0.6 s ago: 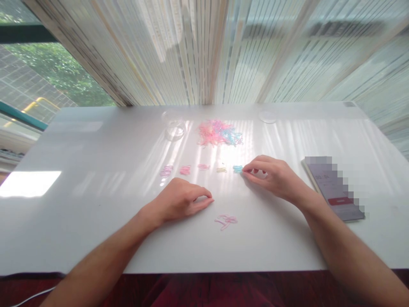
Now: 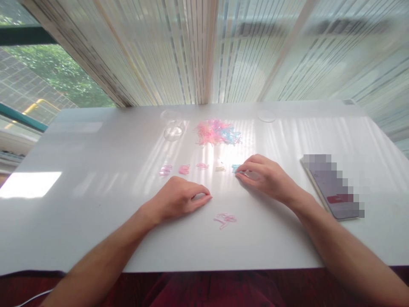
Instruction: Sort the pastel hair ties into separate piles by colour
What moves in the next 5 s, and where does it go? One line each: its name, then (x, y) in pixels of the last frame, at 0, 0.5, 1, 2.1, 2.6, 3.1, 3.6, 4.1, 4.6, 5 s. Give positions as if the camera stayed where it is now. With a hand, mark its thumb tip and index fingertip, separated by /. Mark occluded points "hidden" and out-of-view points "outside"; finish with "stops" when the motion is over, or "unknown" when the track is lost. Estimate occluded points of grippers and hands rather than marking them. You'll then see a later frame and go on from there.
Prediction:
left hand: (207, 196)/(207, 198) (205, 193)/(206, 195) (219, 171)/(216, 174) (213, 222)/(216, 217) (211, 213)/(211, 219) (214, 202)/(219, 200) (217, 201)/(217, 201) stops
right hand: (241, 174)/(238, 176) (245, 172)/(241, 175) (243, 172)/(239, 175) (242, 175)/(239, 179) (231, 226)/(233, 219) (228, 203)/(227, 208) (227, 198)/(225, 203) (226, 199)/(223, 201) (228, 197)/(225, 200) (228, 195)/(224, 198)

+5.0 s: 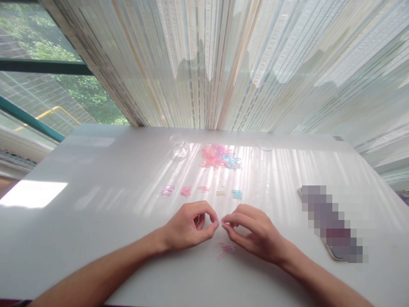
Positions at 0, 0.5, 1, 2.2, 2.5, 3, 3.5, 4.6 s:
purple hair tie: (220, 223) (221, 218) (220, 217) (211, 203) (192, 187) (166, 186) (167, 190) hidden
left hand: (215, 225)/(215, 226) (214, 220)/(214, 221) (212, 218)/(215, 218) (201, 204)/(204, 205) (183, 186)/(187, 185) (161, 185)/(159, 187) (164, 191)/(161, 193) (218, 245)/(218, 245)
right hand: (228, 223)/(224, 226) (229, 218)/(225, 220) (229, 217)/(225, 220) (229, 217)/(226, 219) (227, 221)/(224, 227) (226, 223)/(224, 229) (227, 224)/(224, 230) (239, 248)/(245, 254)

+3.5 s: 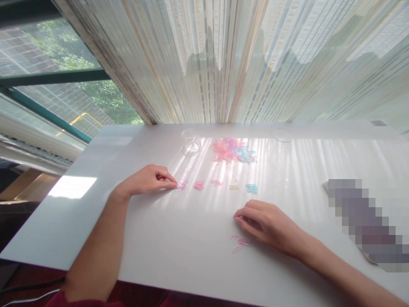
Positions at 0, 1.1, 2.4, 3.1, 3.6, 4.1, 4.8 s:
pink hair tie: hidden (242, 242) (239, 223) (236, 211) (201, 184) stops
left hand: (178, 185)/(175, 187) (233, 239)/(233, 239) (230, 221)/(233, 221) (228, 211)/(229, 212) (196, 186)/(196, 186) (192, 186)/(191, 186) (194, 186)/(193, 183)
right hand: (241, 218)/(239, 224) (255, 243)/(262, 249) (247, 225)/(249, 229) (246, 212)/(245, 216) stops

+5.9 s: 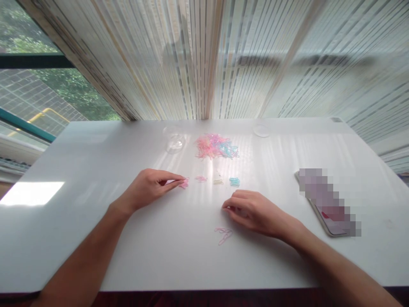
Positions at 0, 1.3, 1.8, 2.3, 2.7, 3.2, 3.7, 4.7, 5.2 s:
purple hair tie: hidden (224, 223) (222, 219) (208, 200) (167, 176) (167, 179) (167, 177) hidden hidden
left hand: (182, 183)/(184, 180) (220, 227)/(220, 222) (217, 218)/(216, 218) (198, 198)/(199, 199) (158, 173)/(156, 174) (164, 178)/(162, 180) (164, 176)/(167, 174) (198, 212)/(204, 208) (209, 224)/(212, 226)
right hand: (231, 211)/(225, 214) (232, 225)/(230, 227) (230, 220)/(228, 223) (229, 210)/(227, 216) (228, 209)/(225, 213) (229, 210)/(225, 213) (230, 209)/(226, 212) (233, 232)/(232, 230) (235, 228)/(233, 232)

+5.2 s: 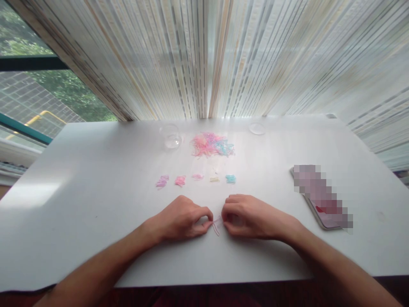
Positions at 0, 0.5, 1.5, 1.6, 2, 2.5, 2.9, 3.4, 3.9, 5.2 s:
pale pink hair tie: (219, 220) (214, 214) (214, 205) (213, 204) (212, 200) (212, 200) (206, 189) (198, 179) (197, 178) hidden
pink hair tie: (216, 229) (216, 229) (216, 229) (216, 229) (216, 229) (216, 229) (216, 229) (216, 229) (216, 229) (214, 207)
left hand: (206, 220)/(208, 222) (203, 215)/(206, 217) (208, 208)/(208, 205) (208, 205)/(208, 204) (204, 198)/(204, 200) (205, 199)/(205, 201) (198, 189)/(198, 192) (193, 178)/(191, 181) (199, 189)/(201, 190) (206, 205)/(207, 203)
right hand: (231, 224)/(229, 228) (220, 216)/(217, 219) (220, 205)/(217, 209) (219, 205)/(217, 209) (220, 202)/(218, 206) (221, 200)/(218, 203) (223, 198)/(221, 201) (222, 202)/(219, 205) (229, 207)/(226, 211) (221, 207)/(219, 209)

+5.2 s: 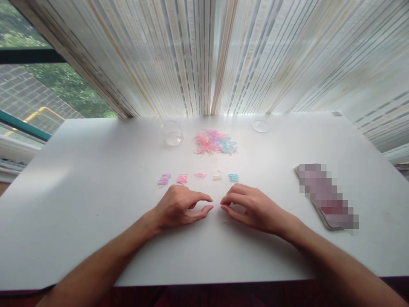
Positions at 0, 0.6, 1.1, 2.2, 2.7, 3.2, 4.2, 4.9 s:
pink hair tie: (218, 206) (217, 203) (191, 180) (182, 176) (182, 176) hidden hidden hidden
purple hair tie: (225, 224) (225, 224) (225, 224) (225, 224) (225, 224) (224, 221) (223, 210) (201, 183)
left hand: (209, 205)/(210, 202) (208, 202)/(210, 205) (193, 189)/(195, 191) (175, 174)/(176, 174) (172, 174)/(179, 173) (214, 221)/(214, 216) (215, 212)/(217, 207) (192, 185)/(194, 185)
right hand: (225, 207)/(222, 209) (225, 204)/(223, 206) (226, 202)/(224, 204) (226, 204)/(223, 207) (233, 207)/(229, 210) (231, 220)/(229, 224) (228, 212)/(227, 214) (229, 204)/(226, 207)

